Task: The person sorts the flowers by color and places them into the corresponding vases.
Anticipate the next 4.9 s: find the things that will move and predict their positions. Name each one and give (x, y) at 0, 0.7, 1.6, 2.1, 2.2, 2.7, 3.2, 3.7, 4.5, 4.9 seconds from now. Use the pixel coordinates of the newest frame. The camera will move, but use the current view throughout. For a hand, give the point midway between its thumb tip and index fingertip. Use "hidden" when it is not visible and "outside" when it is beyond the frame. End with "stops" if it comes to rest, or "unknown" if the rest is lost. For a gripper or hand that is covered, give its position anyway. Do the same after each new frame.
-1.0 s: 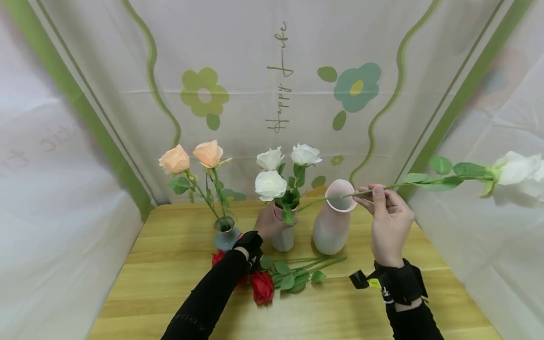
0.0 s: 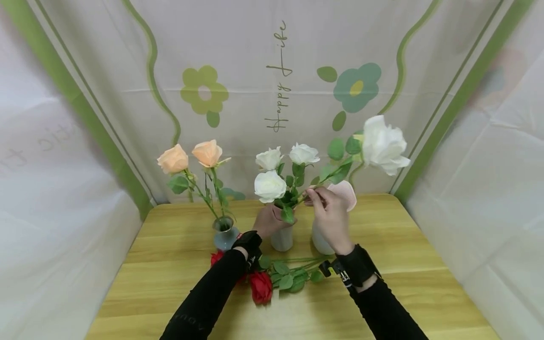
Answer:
large white rose: (390, 135) (308, 117) (322, 158) (305, 162) stops
left hand: (288, 225) (291, 217) (291, 213) (289, 213) (288, 217) (290, 214) (289, 208) (285, 247) (330, 224) (339, 212)

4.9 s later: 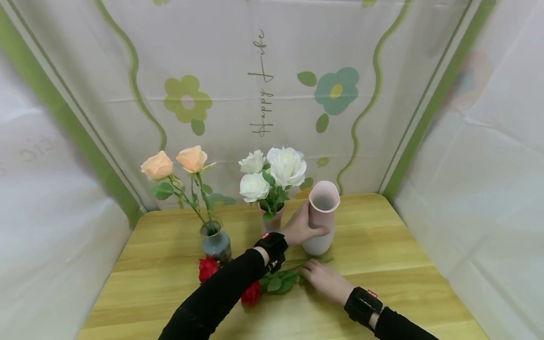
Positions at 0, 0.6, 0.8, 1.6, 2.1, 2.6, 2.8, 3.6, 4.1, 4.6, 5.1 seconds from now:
red rose: (252, 295) (252, 294) (254, 294) (300, 329) (312, 308) (389, 229) (420, 196) (475, 170) (473, 166) (433, 152) (346, 138)
right hand: (305, 278) (308, 283) (312, 284) (331, 280) (332, 269) unknown

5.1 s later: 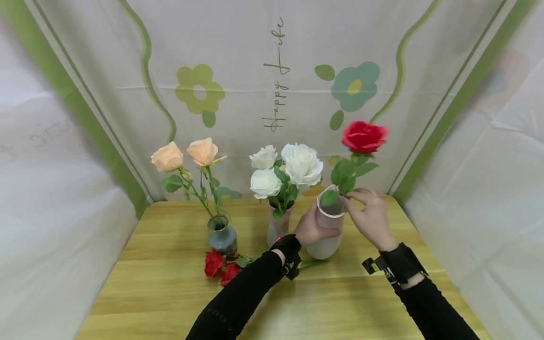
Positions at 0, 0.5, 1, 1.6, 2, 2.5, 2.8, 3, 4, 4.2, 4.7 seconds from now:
red rose: (364, 137) (327, 183) stops
red rose: (213, 263) (213, 263) (213, 263) (213, 263) (213, 263) (216, 266) (223, 266) (223, 266) (234, 266) (234, 266) (244, 262)
red rose: (230, 273) (230, 273) (230, 273) (230, 273) (230, 273) (230, 274) hidden hidden hidden hidden (267, 292)
right hand: (343, 199) (354, 209) (339, 254) (309, 279) (307, 277) (310, 289) (315, 299) (310, 293) (320, 281) (325, 277) (327, 276)

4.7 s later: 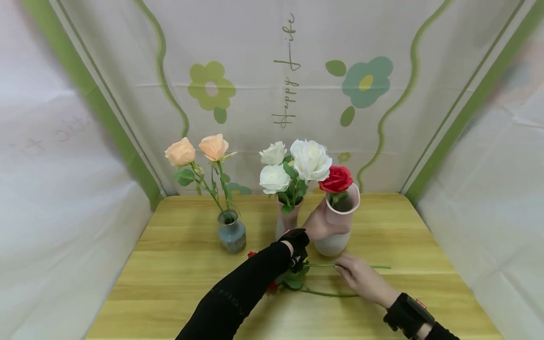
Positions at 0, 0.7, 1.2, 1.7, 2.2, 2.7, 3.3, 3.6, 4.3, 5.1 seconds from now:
red rose: (252, 256) (280, 313) (287, 286) (328, 181) (406, 118) (439, 122) (520, 104) (539, 117) (542, 133) (386, 101)
right hand: (335, 272) (355, 274) (373, 258) (380, 234) (389, 225) (391, 221) (393, 207) (399, 202) (395, 186) (353, 194)

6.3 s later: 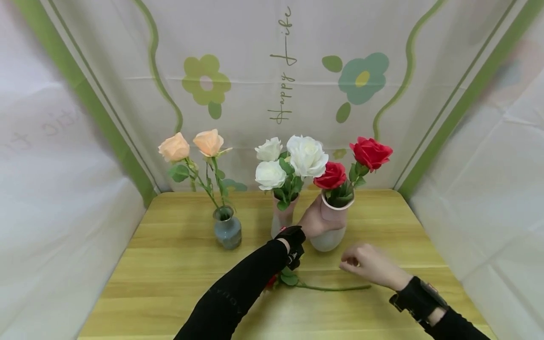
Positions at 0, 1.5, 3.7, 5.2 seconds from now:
red rose: (271, 281) (276, 303) (394, 211) (507, 155)
right hand: (342, 269) (332, 290) (386, 218) (398, 184)

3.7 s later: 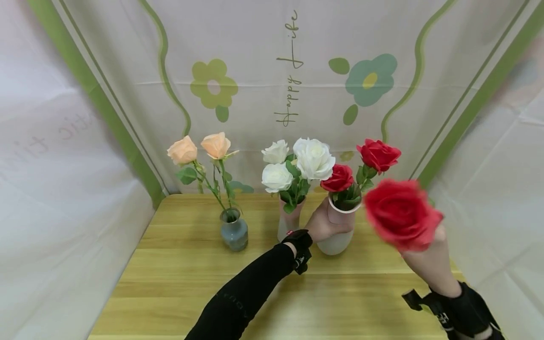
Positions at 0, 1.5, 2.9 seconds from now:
red rose: (402, 214) (521, 157) (385, 129)
right hand: (395, 221) (407, 186) (352, 194)

